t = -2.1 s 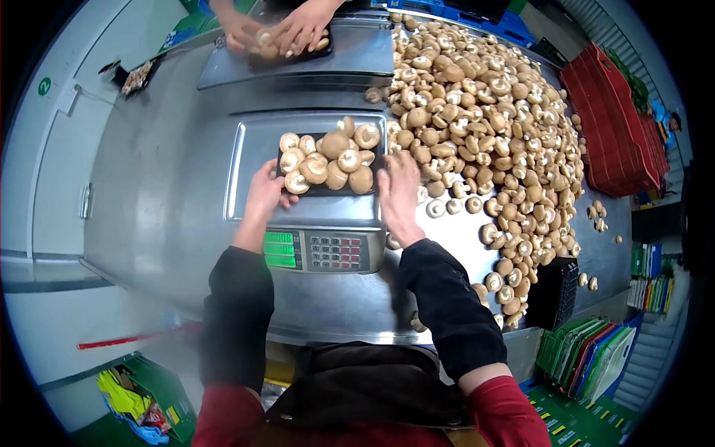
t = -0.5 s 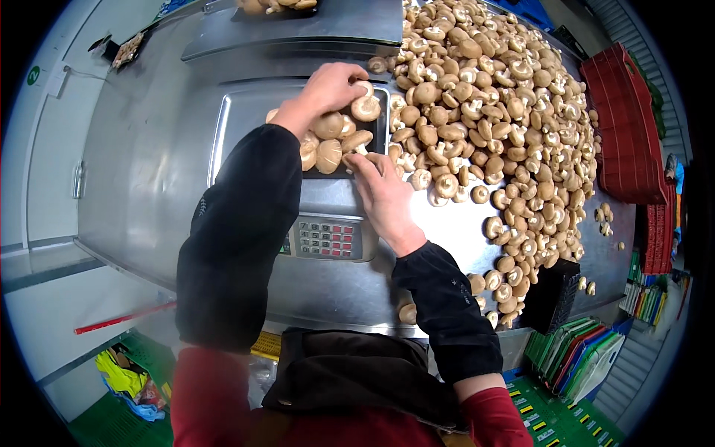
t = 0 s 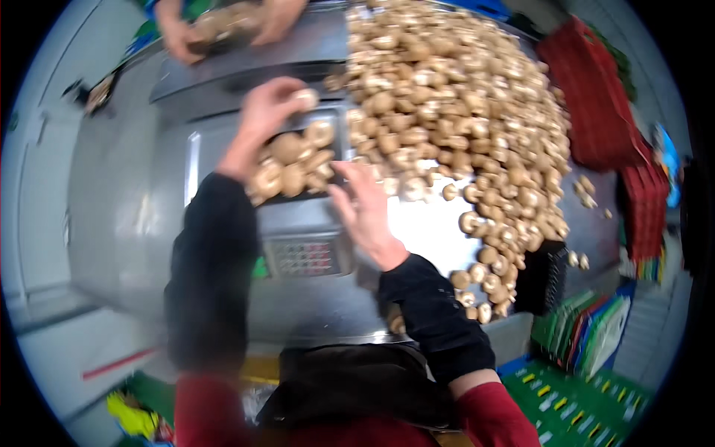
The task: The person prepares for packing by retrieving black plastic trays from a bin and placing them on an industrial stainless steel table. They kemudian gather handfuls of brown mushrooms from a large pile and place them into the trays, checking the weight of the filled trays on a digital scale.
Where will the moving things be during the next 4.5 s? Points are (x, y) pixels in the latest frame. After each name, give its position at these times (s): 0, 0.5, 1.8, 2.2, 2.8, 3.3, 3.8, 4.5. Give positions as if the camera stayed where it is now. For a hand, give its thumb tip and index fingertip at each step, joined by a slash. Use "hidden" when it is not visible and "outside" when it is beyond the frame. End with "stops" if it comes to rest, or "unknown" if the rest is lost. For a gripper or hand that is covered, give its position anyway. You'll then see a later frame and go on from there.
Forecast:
brown mushroom: (305, 99) hidden (255, 328) (255, 328) (272, 323) (289, 323) hidden hidden
brown mushroom: (317, 182) (317, 182) (317, 182) (341, 180) hidden hidden hidden hidden
left hand: (309, 104)/(308, 92) (262, 199)/(252, 169) (263, 203)/(236, 161) (242, 217)/(209, 185) (272, 327)/(267, 322) (295, 331)/(289, 326) (375, 307)/(363, 275) (409, 243)/(397, 206)
right hand: (337, 190)/(341, 163) (398, 198)/(404, 184) (335, 200)/(348, 165) (347, 194)/(356, 171) (363, 139)/(357, 110) (357, 139)/(353, 119) (350, 139)/(344, 124) (444, 226)/(455, 200)

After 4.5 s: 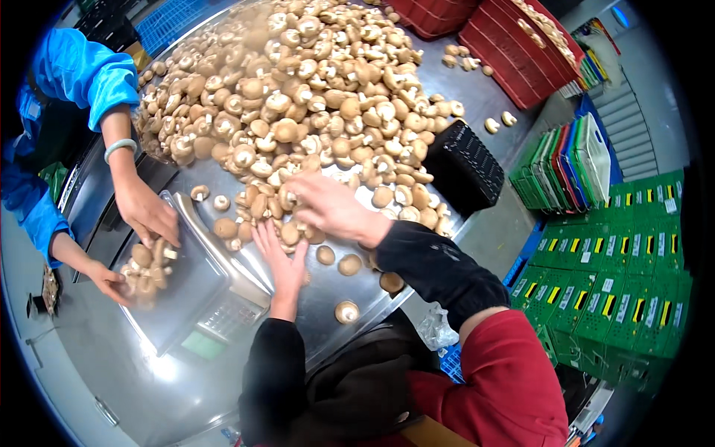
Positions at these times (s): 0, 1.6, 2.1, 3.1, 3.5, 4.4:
stack of black plastic trays: (464, 168) (477, 193) (442, 272) (384, 319) (399, 306) (443, 294)
left hand: (304, 244)/(268, 222) (435, 186)/(440, 177) (367, 275)/(399, 246) (345, 280)/(366, 259) (351, 265)/(374, 245) (401, 244)/(424, 238)
right hand: (306, 213)/(295, 185) (498, 199)/(497, 151) (457, 270)/(443, 212) (431, 316)/(401, 299) (447, 279)/(430, 268) (448, 279)/(432, 236)

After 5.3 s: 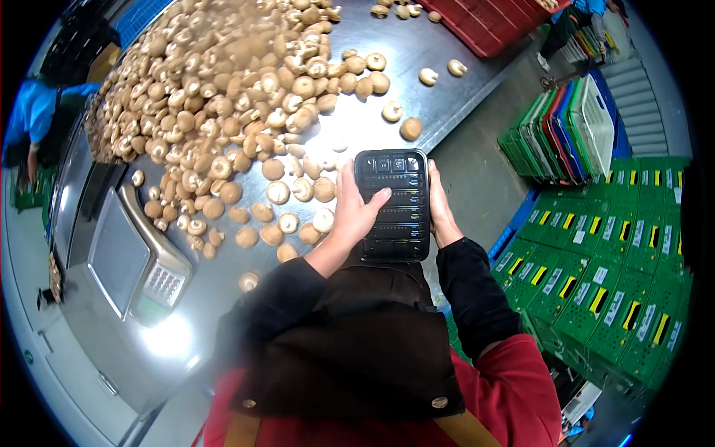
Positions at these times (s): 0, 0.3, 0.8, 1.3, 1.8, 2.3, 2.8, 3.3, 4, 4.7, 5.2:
stack of black plastic trays: (392, 206) (393, 212) (380, 219) (385, 213) (378, 207) (377, 210) (412, 194) (365, 141) (346, 143) (350, 141) (343, 142)
left hand: (388, 189)/(362, 159) (408, 190)/(397, 152) unknown
right hand: (432, 161)/(407, 166) (432, 175)/(403, 179) (419, 174)/(395, 182) (419, 167)/(389, 178) (423, 168)/(395, 180) (424, 167)/(392, 178) (426, 199)/(444, 162) (371, 136)/(378, 100) (351, 168)/(383, 115) (355, 163)/(387, 110) (356, 168)/(378, 110)

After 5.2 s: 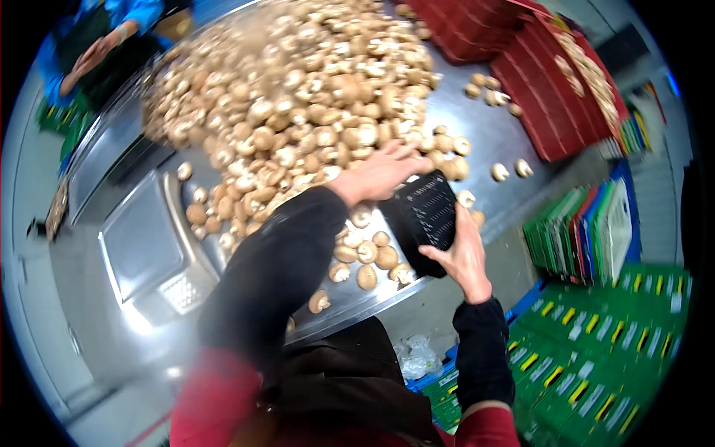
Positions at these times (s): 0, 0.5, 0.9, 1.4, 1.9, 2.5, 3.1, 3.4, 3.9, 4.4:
black plastic tray: hidden hidden hidden (431, 208) (434, 219) (369, 252) (323, 288) (308, 293) (279, 263) (341, 279)
left hand: (397, 183)/(428, 164) (399, 177)/(406, 171) (351, 209)/(361, 186) (304, 304)/(303, 284) (303, 306)/(304, 291) (363, 279)/(371, 272) (321, 312)/(321, 305) (306, 318)/(304, 312) (237, 271)/(239, 265) (279, 259)/(286, 241)
right hand: (427, 249)/(463, 203) (426, 248)/(458, 208) (421, 248)/(455, 214) (425, 239)/(465, 197) (435, 242)/(466, 193) (370, 281)/(404, 214) (327, 310)/(338, 251) (312, 317)/(324, 256) (314, 285)/(320, 269) (342, 311)/(348, 307)

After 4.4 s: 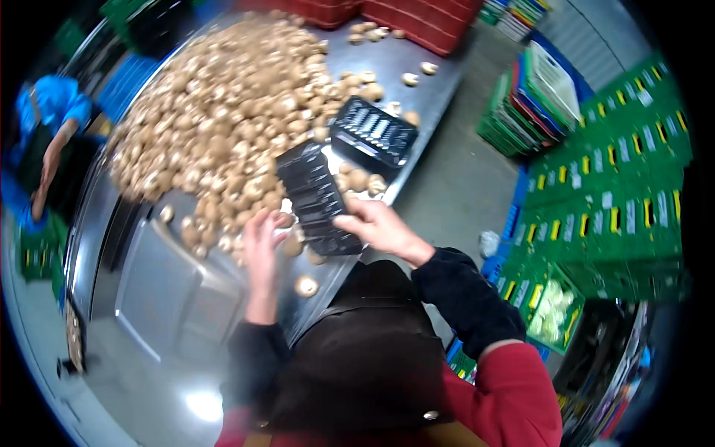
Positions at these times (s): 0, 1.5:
black plastic tray: (317, 199) (302, 309)
left hand: (266, 221)/(265, 210) (280, 331)/(281, 323)
right hand: (333, 221)/(340, 223) (333, 298)/(343, 287)

